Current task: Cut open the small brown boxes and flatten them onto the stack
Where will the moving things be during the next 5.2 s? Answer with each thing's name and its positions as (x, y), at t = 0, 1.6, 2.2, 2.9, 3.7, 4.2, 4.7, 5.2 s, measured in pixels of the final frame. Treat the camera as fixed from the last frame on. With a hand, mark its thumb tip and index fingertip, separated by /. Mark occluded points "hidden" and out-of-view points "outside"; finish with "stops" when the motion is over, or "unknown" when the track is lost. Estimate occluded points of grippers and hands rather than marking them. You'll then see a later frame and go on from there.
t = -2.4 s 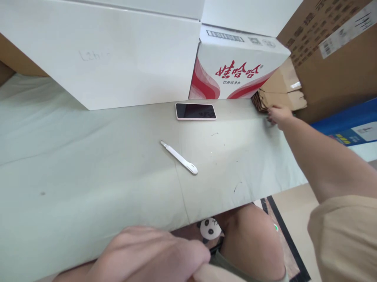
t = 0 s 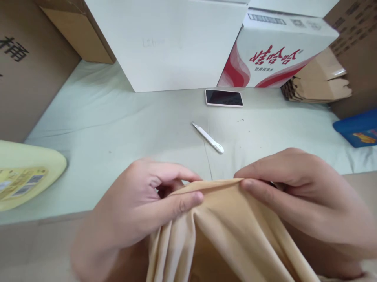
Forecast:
small brown cardboard box: hidden hidden hidden hidden (60, 19) outside (169, 111) (209, 141)

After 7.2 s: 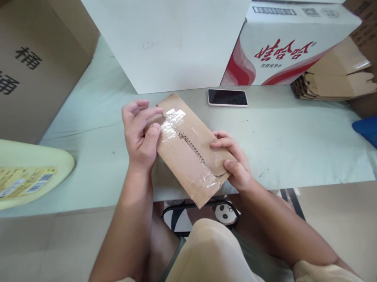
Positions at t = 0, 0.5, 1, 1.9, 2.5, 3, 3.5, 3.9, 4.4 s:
white utility knife: (200, 144) (200, 144) (200, 144) (200, 144) (200, 144) (216, 128) (242, 135) (213, 134) (214, 142)
small brown cardboard box: (190, 149) (182, 138) (175, 104) (178, 130) (169, 157) (185, 162) (199, 160) stops
left hand: (159, 124)/(164, 116) (141, 114)/(150, 110) (127, 112)/(130, 118) (154, 139)/(155, 153) (133, 120)/(129, 110) (155, 119)/(150, 114) (166, 120)/(163, 117) stops
right hand: (224, 161)/(210, 149) (234, 152)/(215, 134) (222, 157)/(213, 131) (219, 153)/(202, 142) (210, 148)/(203, 144) (221, 133)/(219, 132) (237, 132)/(228, 132) (212, 140)/(209, 133) (207, 143)/(200, 139)

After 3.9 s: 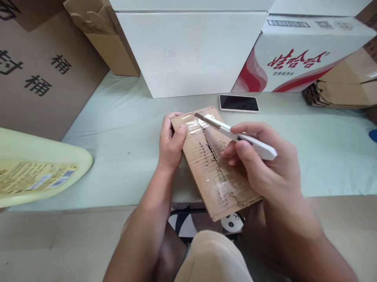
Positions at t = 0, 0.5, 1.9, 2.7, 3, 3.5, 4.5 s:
white utility knife: (237, 136) (235, 143) hidden (316, 217) (312, 221) (313, 225) (317, 226)
right hand: (236, 142)/(231, 135) (229, 144)/(221, 141) unknown

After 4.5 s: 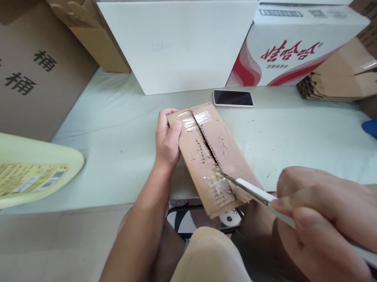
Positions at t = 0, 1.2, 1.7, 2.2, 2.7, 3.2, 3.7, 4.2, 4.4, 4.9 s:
white utility knife: (300, 218) (306, 223) (299, 219) (293, 216) (300, 219) (305, 230) (300, 239) (332, 195) (318, 183) (301, 181)
small brown cardboard box: (212, 158) (212, 159) (214, 159) (211, 158) (212, 157) (212, 158) (210, 157) (211, 156) (213, 156) (224, 158)
right hand: (285, 201)/(293, 235) (276, 194)/(290, 229) unknown

